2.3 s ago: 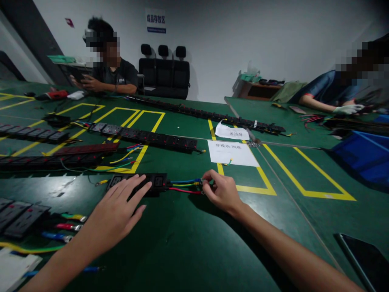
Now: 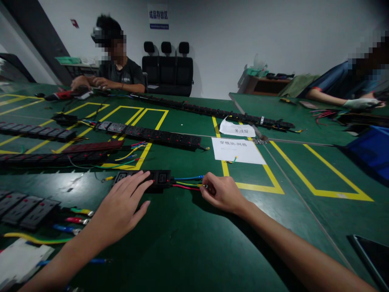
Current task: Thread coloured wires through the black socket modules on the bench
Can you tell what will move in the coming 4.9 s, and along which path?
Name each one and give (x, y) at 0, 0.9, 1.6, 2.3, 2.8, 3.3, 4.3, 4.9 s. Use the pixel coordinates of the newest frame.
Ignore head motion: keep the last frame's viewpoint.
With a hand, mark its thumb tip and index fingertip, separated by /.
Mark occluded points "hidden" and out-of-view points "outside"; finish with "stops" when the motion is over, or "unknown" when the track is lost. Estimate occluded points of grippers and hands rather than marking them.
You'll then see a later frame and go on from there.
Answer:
right hand: (202, 188)/(205, 189) (202, 187)/(205, 189) (202, 183)/(203, 180) (204, 183)/(209, 193) (205, 183)/(213, 195) (204, 184)/(211, 193) (205, 185)/(207, 190) (205, 185)/(210, 194)

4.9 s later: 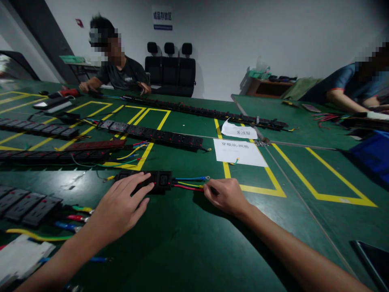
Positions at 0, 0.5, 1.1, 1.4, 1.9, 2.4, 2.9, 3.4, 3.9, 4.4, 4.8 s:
right hand: (207, 186)/(212, 195) (208, 185)/(210, 192) (209, 183)/(208, 186) (208, 184)/(213, 194) (207, 184)/(213, 194) (207, 184)/(212, 194) stops

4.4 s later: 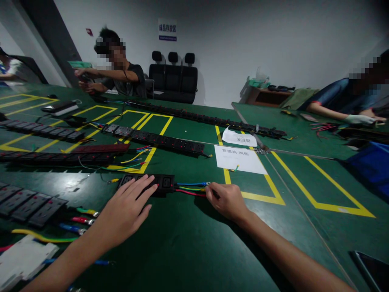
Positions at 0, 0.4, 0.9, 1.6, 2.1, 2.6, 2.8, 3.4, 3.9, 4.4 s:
right hand: (208, 188)/(212, 197) (208, 190)/(211, 198) (211, 185)/(208, 182) (208, 189)/(209, 188) stops

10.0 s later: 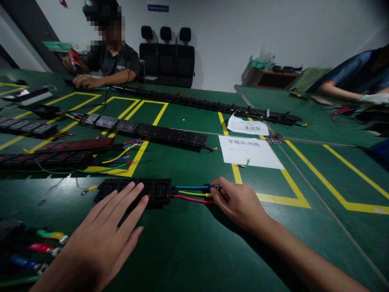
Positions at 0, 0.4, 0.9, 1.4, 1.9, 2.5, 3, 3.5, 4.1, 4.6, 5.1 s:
right hand: (213, 190)/(212, 191) (214, 190)/(212, 191) (213, 190)/(212, 190) (217, 195)/(215, 198) (217, 197)/(214, 200) (216, 200)/(214, 206) stops

